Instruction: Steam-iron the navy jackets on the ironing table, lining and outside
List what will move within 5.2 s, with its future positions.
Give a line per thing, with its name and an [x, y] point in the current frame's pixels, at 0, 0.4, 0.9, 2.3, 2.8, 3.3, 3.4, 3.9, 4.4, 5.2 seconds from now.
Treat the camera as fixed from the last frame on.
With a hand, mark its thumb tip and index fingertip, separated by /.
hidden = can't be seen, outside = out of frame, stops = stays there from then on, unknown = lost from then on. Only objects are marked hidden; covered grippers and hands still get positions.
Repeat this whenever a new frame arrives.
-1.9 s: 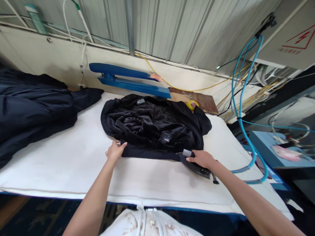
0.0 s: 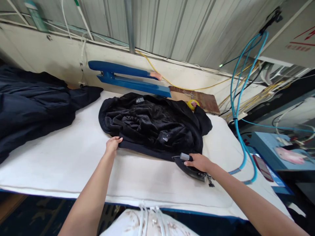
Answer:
navy jacket with black plush lining: [153, 128] [155, 128] [160, 132] [163, 132] [156, 118] [156, 125] [156, 125] [153, 133] [150, 133] [156, 136]
black steam iron with blue hoses: [192, 168] [194, 165] [218, 170] [220, 152] stops
left hand: [123, 137]/[121, 138] [128, 144]/[119, 141] [161, 161]/[166, 156] [133, 151]/[135, 151] [140, 116]/[144, 115] unknown
right hand: [184, 161]/[188, 158] [188, 160]/[191, 156] [211, 160]/[214, 160] [192, 121]/[196, 120] [188, 110]/[184, 109] [193, 137]/[192, 140] [192, 136]/[192, 138] [185, 169]/[185, 173] [192, 144]/[190, 142] [198, 153]/[193, 150]

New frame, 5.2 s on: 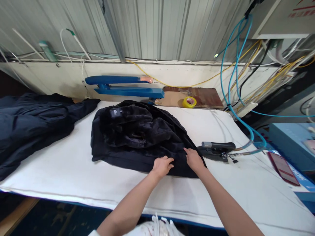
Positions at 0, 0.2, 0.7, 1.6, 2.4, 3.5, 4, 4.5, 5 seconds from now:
navy jacket with black plush lining: [144, 139] [144, 139] [145, 140] [149, 141] [150, 141] [155, 136] [145, 135] [139, 134] [133, 133]
black steam iron with blue hoses: [217, 151] [217, 151] [217, 151] [228, 161] [199, 168] [159, 162] [137, 158] [128, 158] [125, 157]
left hand: [172, 165]/[173, 161] [178, 168]/[181, 163] [190, 175]/[191, 166] [177, 168]/[179, 162] [139, 162]/[136, 155] [103, 162]/[105, 156] [94, 155]/[94, 153] unknown
right hand: [189, 154]/[185, 151] [184, 141]/[185, 133] [198, 156]/[193, 149] [218, 148]/[224, 149] [190, 163]/[194, 158] [147, 161]/[152, 153] [122, 156]/[131, 149] [114, 154]/[124, 149] [111, 152]/[121, 148]

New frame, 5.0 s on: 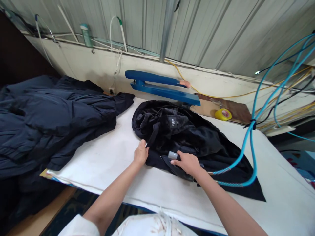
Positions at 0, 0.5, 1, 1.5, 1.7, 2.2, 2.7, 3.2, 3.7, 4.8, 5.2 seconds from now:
black steam iron with blue hoses: [181, 167] [181, 166] [177, 162] [173, 157] [170, 162] [163, 156] [159, 151] [152, 153] [166, 161] [169, 158] [162, 151]
left hand: [148, 147]/[146, 143] [152, 136]/[152, 134] [150, 156]/[151, 149] [147, 160]/[147, 147] [147, 159]/[147, 147] [145, 130]/[144, 127] [146, 131]/[144, 128] [127, 126]/[129, 123] [139, 133]/[139, 131] [146, 139]/[145, 140] [142, 138]/[142, 139]
right hand: [172, 160]/[178, 156] [172, 159]/[178, 156] [167, 156]/[173, 153] [162, 144]/[169, 144] [160, 150]/[167, 149] [154, 146]/[161, 146] [150, 142]/[158, 142] [139, 147]/[147, 144] [156, 152]/[163, 150] [159, 145]/[167, 145] [153, 140]/[161, 140]

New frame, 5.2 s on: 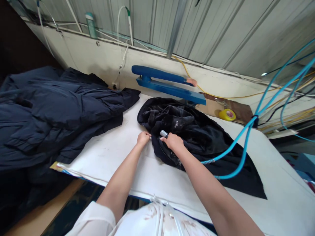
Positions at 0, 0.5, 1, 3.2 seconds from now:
navy jacket with black plush lining: [197, 140] [194, 139] [194, 139] [208, 153]
black steam iron with blue hoses: [170, 149] [176, 154] [203, 171] [279, 189]
left hand: [150, 135]/[149, 137] [150, 143]/[148, 147] [151, 147]/[147, 151] [171, 167]/[167, 156]
right hand: [162, 139]/[169, 139] [166, 146]/[172, 144] [193, 163]/[196, 159] [268, 172]/[270, 173]

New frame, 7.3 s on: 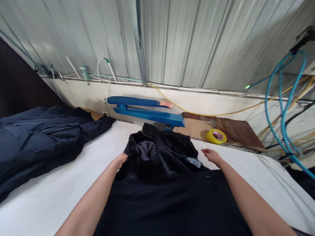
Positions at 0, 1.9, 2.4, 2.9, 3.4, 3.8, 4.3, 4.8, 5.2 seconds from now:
navy jacket with black plush lining: [165, 187] [172, 199] [173, 199] [172, 192] [175, 188] [171, 190] [167, 208] [172, 222] [171, 217]
left hand: [132, 157]/[131, 159] [126, 154]/[131, 153] [122, 178]/[130, 163] [144, 160]/[145, 158] [149, 163]/[147, 156] [128, 154]/[122, 151] [134, 178]/[137, 173] [147, 201]/[147, 182] [130, 175]/[122, 168]
right hand: [203, 155]/[202, 153] [213, 165]/[212, 164] [219, 170]/[215, 165] [200, 165]/[199, 159] [185, 171]/[189, 162] [179, 175]/[184, 165] [188, 190]/[193, 177] [209, 231]/[221, 220] [208, 206]/[211, 196]

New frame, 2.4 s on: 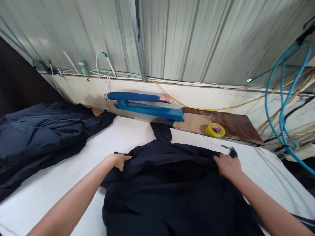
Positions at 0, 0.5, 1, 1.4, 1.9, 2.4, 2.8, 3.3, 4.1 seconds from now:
navy jacket with black plush lining: [172, 187] [171, 182] [174, 178] [170, 180] [166, 195] [171, 207] [170, 203] [174, 198] [172, 199]
left hand: [124, 169]/[131, 156] [144, 153]/[145, 151] [149, 156]/[147, 149] [129, 148]/[123, 144] [135, 169]/[138, 164] [148, 189]/[148, 173] [131, 167]/[124, 160] [127, 153]/[128, 150] [143, 175]/[140, 161]
right hand: [216, 161]/[212, 157] [198, 157]/[198, 152] [184, 163]/[188, 155] [178, 166]/[183, 157] [186, 179]/[191, 168] [205, 214]/[216, 205] [204, 193]/[208, 185] [231, 174]/[227, 172] [207, 186]/[211, 176]

